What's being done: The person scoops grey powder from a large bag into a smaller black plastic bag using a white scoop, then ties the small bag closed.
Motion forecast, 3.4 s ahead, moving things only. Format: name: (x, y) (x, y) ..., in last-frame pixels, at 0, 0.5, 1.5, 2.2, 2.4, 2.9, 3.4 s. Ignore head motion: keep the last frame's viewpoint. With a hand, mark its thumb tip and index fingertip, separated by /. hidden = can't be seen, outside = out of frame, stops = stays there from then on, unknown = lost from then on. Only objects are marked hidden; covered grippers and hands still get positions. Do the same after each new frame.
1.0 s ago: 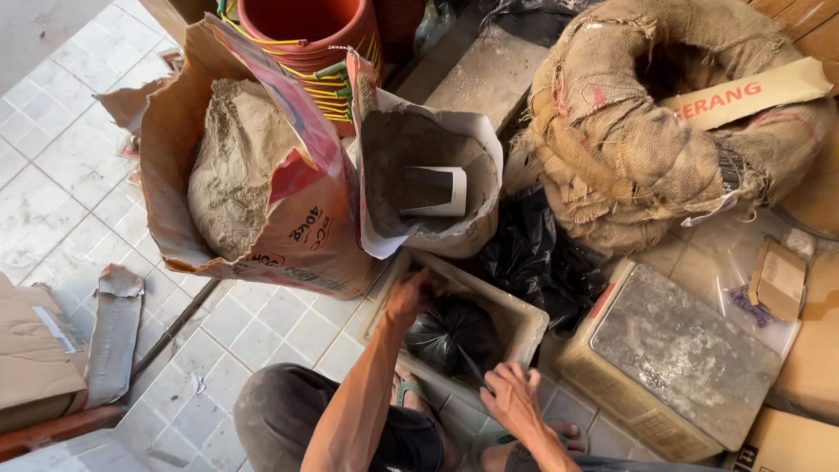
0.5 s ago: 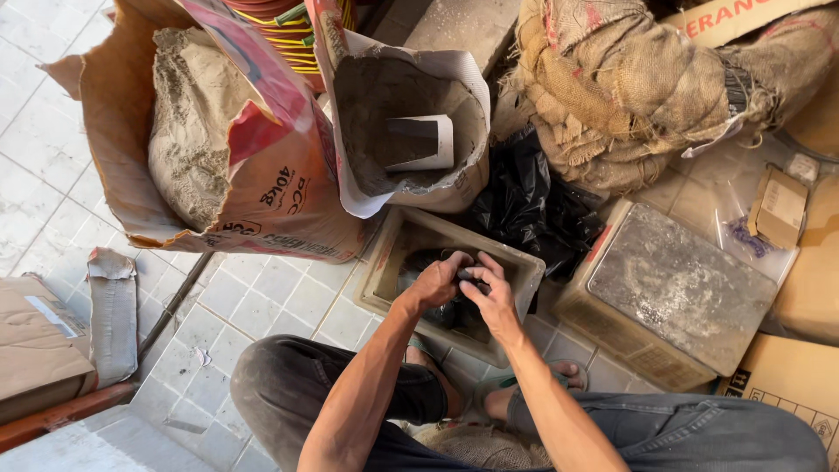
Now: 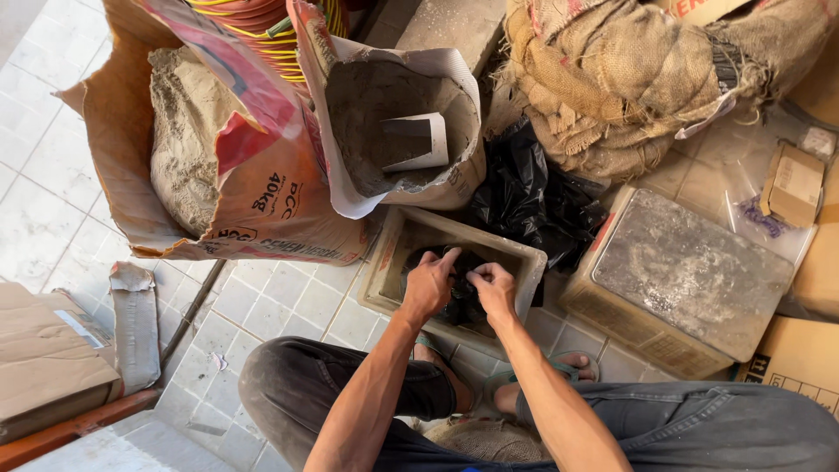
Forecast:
small filled black plastic bag: (452, 283) (449, 281) (458, 276) (458, 284) (453, 289) (622, 318) outside
left hand: (451, 281)/(458, 250) (443, 287)/(444, 295) (467, 270)/(463, 273) (437, 293)/(442, 286) (420, 288)/(437, 259) (555, 258)/(581, 256) outside
right hand: (470, 273)/(475, 270) (446, 292)/(457, 290) (453, 283)/(458, 280) (457, 290)/(454, 288) (457, 296)/(451, 295) (715, 369)/(728, 390) outside

